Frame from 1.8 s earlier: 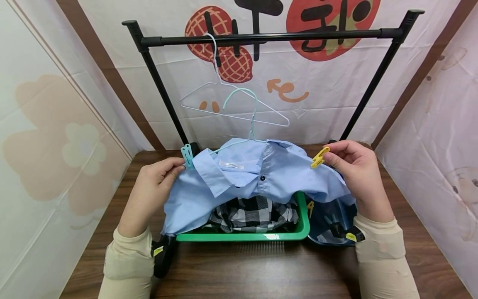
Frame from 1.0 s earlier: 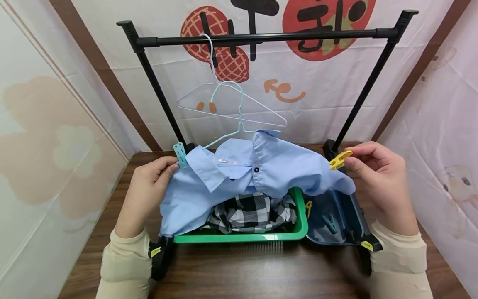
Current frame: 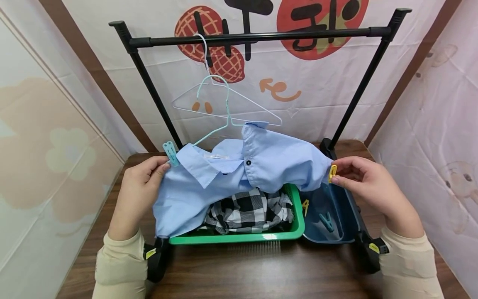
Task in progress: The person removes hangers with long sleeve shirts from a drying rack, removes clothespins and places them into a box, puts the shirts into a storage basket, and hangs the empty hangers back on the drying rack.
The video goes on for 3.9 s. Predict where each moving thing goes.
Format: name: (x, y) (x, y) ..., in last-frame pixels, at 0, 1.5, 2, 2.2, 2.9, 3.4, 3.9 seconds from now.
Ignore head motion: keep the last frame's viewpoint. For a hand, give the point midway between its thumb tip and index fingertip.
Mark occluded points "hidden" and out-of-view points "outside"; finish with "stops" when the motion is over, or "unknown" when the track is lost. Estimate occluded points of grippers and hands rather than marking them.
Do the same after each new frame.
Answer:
light blue shirt: (243, 168) hidden (244, 170) (244, 170) (239, 178) (226, 178) (218, 178)
mint green wire hanger: (229, 126) hidden (232, 128) (233, 128) (235, 109) (238, 128) (239, 130)
yellow clothespin: (332, 173) (308, 220) stops
right hand: (322, 174) (308, 163) (266, 156) (245, 155) (180, 144) (153, 141) (161, 151)

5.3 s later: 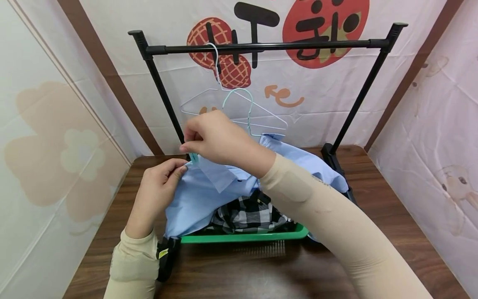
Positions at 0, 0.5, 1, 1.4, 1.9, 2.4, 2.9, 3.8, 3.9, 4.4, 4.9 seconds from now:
light blue shirt: (239, 181) (250, 178) (251, 176) (252, 174) (251, 172) (251, 172) (250, 172) (250, 173) (250, 173) (251, 175) (252, 176)
mint green wire hanger: (250, 134) (245, 93) (246, 134) (245, 133) (243, 132) (242, 131) (242, 132) (242, 132) (242, 132) (246, 137) (249, 140)
teal clothespin: (194, 158) (224, 154) (263, 152) (291, 155) (317, 173) (333, 178) (335, 176) (336, 221) stops
right hand: (176, 148) (208, 145) (252, 144) (284, 150) (313, 169) (329, 176) (329, 175) (332, 166) (330, 164) (312, 161) (308, 165)

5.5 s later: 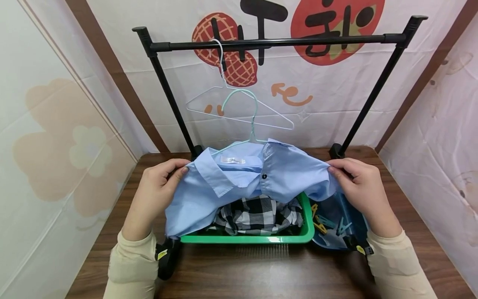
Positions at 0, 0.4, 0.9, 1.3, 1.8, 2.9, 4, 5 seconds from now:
mint green wire hanger: (252, 140) (250, 142) (249, 145) (244, 151) (242, 149) (241, 158) (230, 153) (215, 147)
left hand: (180, 168) (186, 168) (199, 166) (213, 163) (218, 161) (219, 168) (205, 161) (192, 156)
right hand: (319, 167) (318, 167) (318, 166) (315, 169) (314, 169) (303, 175) (311, 172) (307, 175)

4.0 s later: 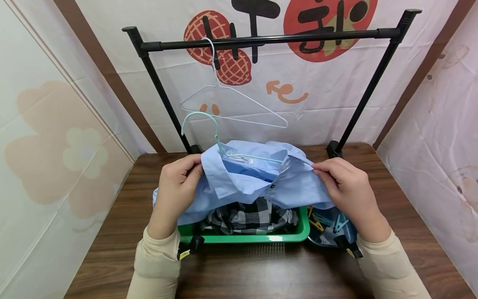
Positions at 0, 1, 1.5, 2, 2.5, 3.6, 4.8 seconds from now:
mint green wire hanger: (223, 154) (208, 148) (206, 146) (203, 144) (202, 144) (210, 147) (242, 164)
left hand: (197, 162) (184, 157) (183, 157) (182, 156) (182, 156) (187, 157) (215, 170)
right hand: (305, 171) (302, 174) (297, 181) (292, 186) (283, 189) (297, 186) (291, 185)

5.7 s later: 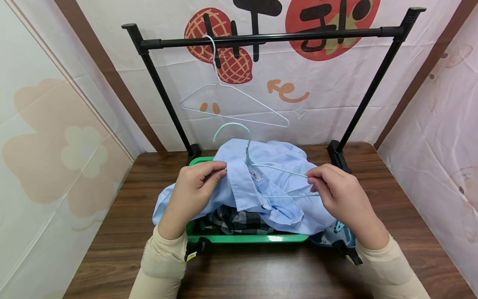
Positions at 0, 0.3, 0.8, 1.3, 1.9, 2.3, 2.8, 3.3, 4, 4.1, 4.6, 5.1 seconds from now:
mint green wire hanger: (249, 164) (252, 165) (260, 162) (270, 154) (286, 146) (294, 143) (303, 141) (315, 138) (335, 130) stops
left hand: (219, 171) (219, 172) (216, 172) (209, 171) (206, 169) (202, 169) (201, 171) (201, 171) (202, 174) (203, 178) (206, 192) (200, 193)
right hand: (299, 179) (300, 176) (309, 169) (319, 164) (333, 159) (341, 156) (350, 153) (361, 150) (382, 147) stops

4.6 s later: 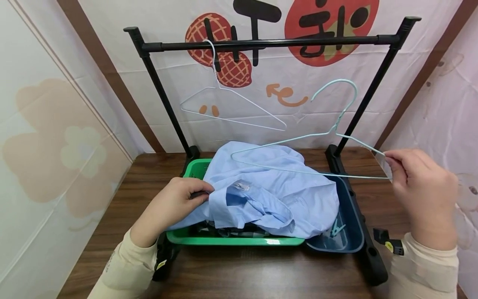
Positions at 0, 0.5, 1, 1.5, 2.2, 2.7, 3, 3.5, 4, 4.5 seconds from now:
left hand: (202, 194) (197, 195) (193, 192) (179, 165) (175, 124) (161, 104) (149, 92) (149, 82) (152, 80) (154, 84)

